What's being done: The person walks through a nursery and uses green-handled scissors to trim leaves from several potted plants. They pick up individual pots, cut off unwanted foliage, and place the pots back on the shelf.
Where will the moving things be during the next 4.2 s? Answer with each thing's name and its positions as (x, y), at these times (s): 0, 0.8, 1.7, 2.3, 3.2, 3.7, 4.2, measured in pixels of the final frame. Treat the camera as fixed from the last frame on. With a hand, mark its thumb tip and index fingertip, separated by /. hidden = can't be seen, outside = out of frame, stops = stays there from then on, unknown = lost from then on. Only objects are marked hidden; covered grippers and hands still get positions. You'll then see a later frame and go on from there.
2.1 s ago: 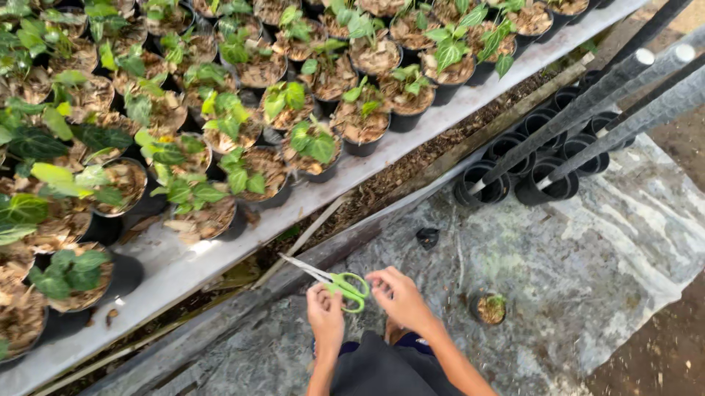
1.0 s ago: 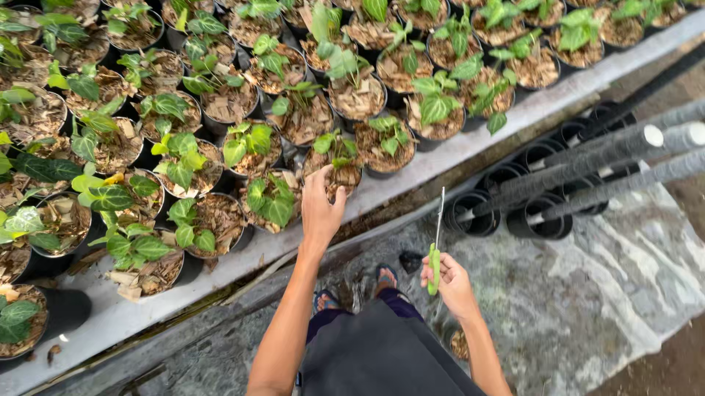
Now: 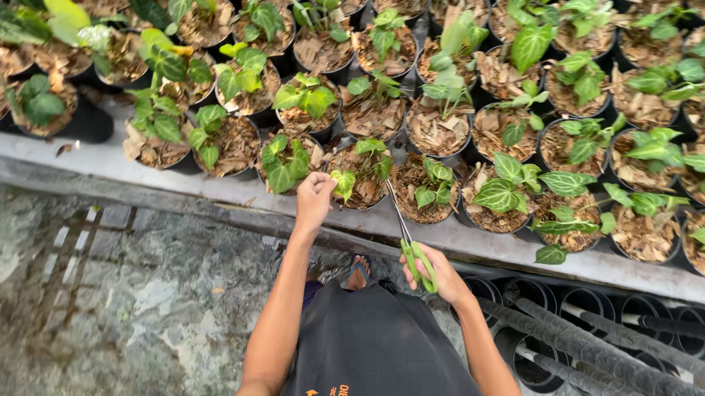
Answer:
green-handled scissors: (408, 242) (386, 222) (392, 229) (417, 228) (438, 246) (420, 242) (411, 242)
yellow-green leaf: (343, 184) (335, 186) (294, 217) (204, 283) (242, 283) stops
left hand: (334, 179)/(332, 181) (324, 188)/(325, 176) (285, 218)/(285, 207) (236, 243)/(222, 234) (367, 156)/(354, 143) (343, 169)/(339, 153) (345, 163)/(341, 152)
right hand: (414, 257)/(403, 261) (392, 226)/(389, 246) (395, 239)/(396, 251) (418, 240)/(415, 249) (439, 260)/(431, 265) (421, 255)/(415, 261) (419, 251)/(405, 261)

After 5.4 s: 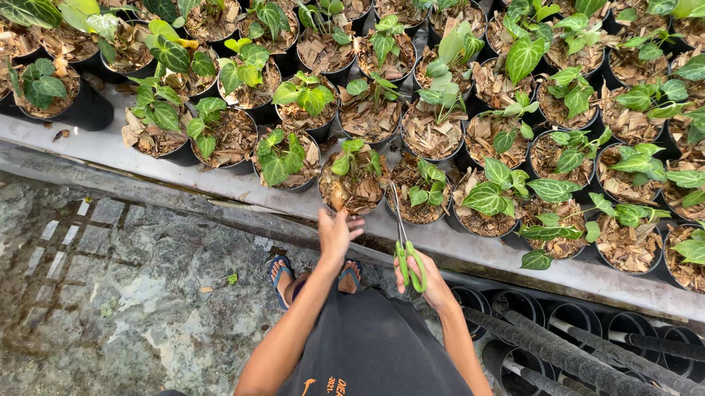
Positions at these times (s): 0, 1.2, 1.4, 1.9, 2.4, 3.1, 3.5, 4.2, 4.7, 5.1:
green-handled scissors: (404, 244) (394, 241) (393, 243) (387, 238) (385, 236) (374, 224) (367, 217) stops
left hand: (343, 210)/(340, 211) (336, 196)/(330, 197) (347, 205)/(338, 201) (362, 198)/(354, 202) (345, 194)/(337, 179) (341, 179)/(337, 168) stops
right hand: (408, 254)/(395, 262) (407, 252)/(395, 259) (407, 254)/(395, 261) (399, 247)/(388, 256) (391, 245)/(383, 257) (371, 231)/(370, 246) (367, 223)/(367, 240) (374, 221)/(373, 241) stops

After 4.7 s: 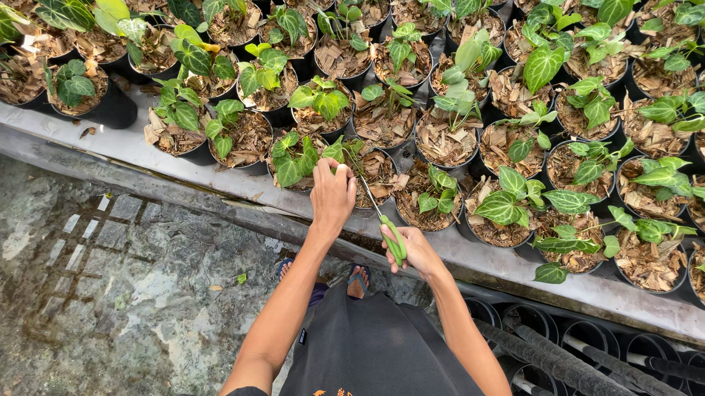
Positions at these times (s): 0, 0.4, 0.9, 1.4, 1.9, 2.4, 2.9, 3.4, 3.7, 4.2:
green-handled scissors: (383, 219) (379, 218) (398, 230) (384, 224) (398, 232) (451, 248) (442, 240) (450, 249) stops
black pot with small seedling: (369, 178) (369, 178) (369, 178) (369, 178) (369, 178) (362, 180) (362, 204) (363, 207) (377, 217) (372, 219)
withered brown-green leaf: (340, 168) (338, 168) (329, 194) (278, 212) (185, 300) (200, 309) stops
left hand: (354, 180)/(347, 174) (353, 180)/(347, 174) (321, 187)/(319, 182) (278, 210)/(276, 202) (211, 253)/(193, 254) (347, 194)/(342, 194) (334, 219)/(320, 197) (334, 225)/(322, 205) (344, 231)/(333, 207) (342, 235)/(333, 206)
right hand: (384, 223)/(386, 246) (381, 224)/(385, 244) (406, 247)/(408, 259) (405, 246)/(403, 259) (419, 271)/(418, 270) (454, 267)/(463, 251) (443, 256)/(451, 240) (438, 256)/(444, 246) (422, 234)/(424, 223) (388, 223)/(391, 214)

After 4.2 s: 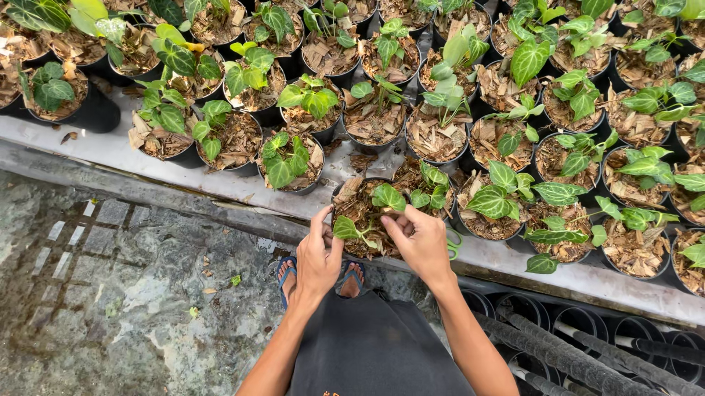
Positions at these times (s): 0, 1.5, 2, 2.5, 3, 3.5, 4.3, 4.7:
black pot with small seedling: (369, 218) (375, 215) (375, 223) (375, 221) (375, 220) (372, 219) (357, 237) (371, 313)
left hand: (339, 234)/(329, 205) (344, 228)/(333, 205) (347, 230)/(339, 210) (346, 230)/(337, 211) (348, 229)/(338, 210) (342, 227)/(333, 209) (320, 228)/(322, 209) (342, 287)/(354, 269)
right hand: (384, 221)/(387, 211) (389, 225)/(395, 214) (390, 219)/(393, 214) (394, 219)/(396, 219) (385, 224)/(390, 216) (398, 224)/(397, 210) (381, 279)/(367, 285) (368, 354)/(356, 358)

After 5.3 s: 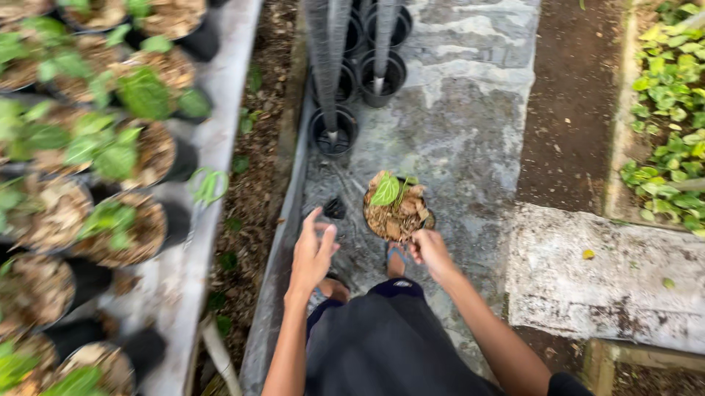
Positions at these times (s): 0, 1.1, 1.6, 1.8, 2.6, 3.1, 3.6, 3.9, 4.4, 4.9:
black pot with small seedling: (397, 208) (424, 191) (434, 189) stops
black pot with large veined leaves: outside outside outside outside outside outside outside outside outside (8, 185)
left hand: (331, 230)/(318, 209) (363, 263)/(358, 256) (375, 261)/(368, 253) (394, 239)/(390, 228) (288, 318)/(279, 306) (257, 341)/(245, 329) (200, 308)/(188, 297) (15, 256)/(15, 244) (12, 209)/(23, 220) (35, 204)/(45, 207)
right hand: (415, 233)/(413, 243) (431, 199)/(431, 206) (442, 192)/(449, 193) (435, 200)/(434, 198) (307, 265)/(301, 254) (273, 290)/(274, 291) (268, 263)/(239, 251) (276, 196)/(264, 191) (245, 156)/(236, 154) (244, 176)/(225, 168)

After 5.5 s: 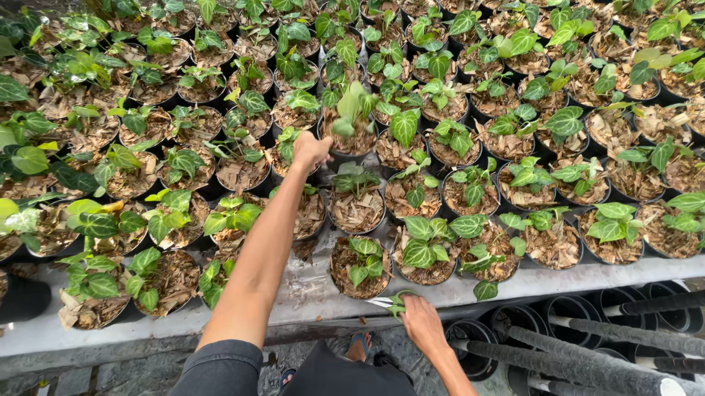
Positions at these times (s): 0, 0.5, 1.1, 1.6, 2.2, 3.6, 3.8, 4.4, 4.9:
green-handled scissors: (393, 305) (437, 375) (327, 321) (313, 380) (478, 378) outside outside outside outside
black pot with large veined leaves: (350, 130) (304, 138) outside outside (396, 354) outside outside outside outside
left hand: (332, 137)/(327, 153) (254, 138)/(261, 153) (214, 361)/(213, 362) outside (320, 390)/(319, 360) outside outside outside outside
right hand: (402, 314)/(404, 298) (431, 392)/(434, 382) (317, 353)/(319, 345) outside (447, 392)/(448, 380) outside outside outside outside

